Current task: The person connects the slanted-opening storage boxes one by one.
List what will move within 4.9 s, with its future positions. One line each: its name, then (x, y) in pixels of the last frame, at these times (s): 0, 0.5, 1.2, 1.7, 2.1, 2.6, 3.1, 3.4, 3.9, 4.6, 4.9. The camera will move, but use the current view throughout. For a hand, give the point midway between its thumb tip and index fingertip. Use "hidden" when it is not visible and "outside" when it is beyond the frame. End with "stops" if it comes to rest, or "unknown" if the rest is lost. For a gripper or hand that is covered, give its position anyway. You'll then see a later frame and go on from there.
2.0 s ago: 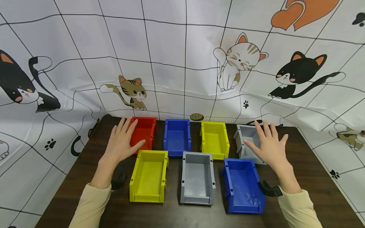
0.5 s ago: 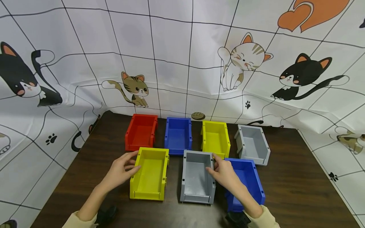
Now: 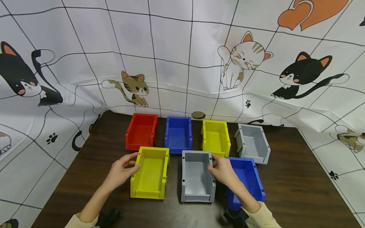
gray plastic storage bin: (198, 177) (192, 171) (187, 168) (184, 169) stops
right hand: (207, 160) (202, 154) (198, 152) (197, 152) (196, 152) (195, 151) (194, 145) (172, 155) (165, 159) (164, 159) unknown

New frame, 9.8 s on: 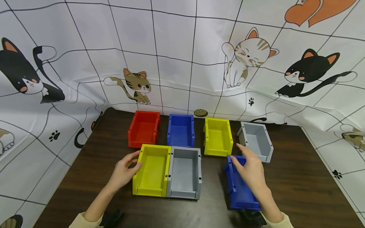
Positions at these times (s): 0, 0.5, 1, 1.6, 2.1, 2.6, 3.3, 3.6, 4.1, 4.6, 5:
blue plastic storage bin: (246, 182) (246, 182) (246, 183) (245, 182) (242, 180) (230, 174) (222, 170) stops
right hand: (232, 151) (251, 159) (254, 164) (254, 166) (252, 164) (239, 156) (231, 153) (231, 153) (226, 148) (204, 159) (203, 160)

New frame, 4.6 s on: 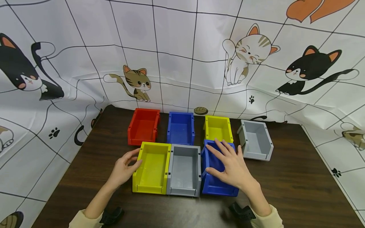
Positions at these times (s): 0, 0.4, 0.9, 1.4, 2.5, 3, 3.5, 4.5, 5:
right hand: (204, 156) (203, 158) (199, 161) unknown

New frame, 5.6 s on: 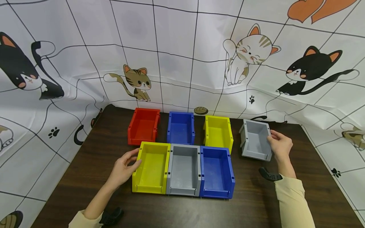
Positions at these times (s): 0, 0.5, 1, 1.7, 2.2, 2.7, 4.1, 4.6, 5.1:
gray plastic storage bin: (256, 140) (264, 145) (268, 154) (264, 164) (258, 168) (255, 168) (252, 169) stops
right hand: (267, 134) (276, 139) (280, 147) (277, 155) (270, 157) (267, 157) (249, 154) (233, 155) (232, 156)

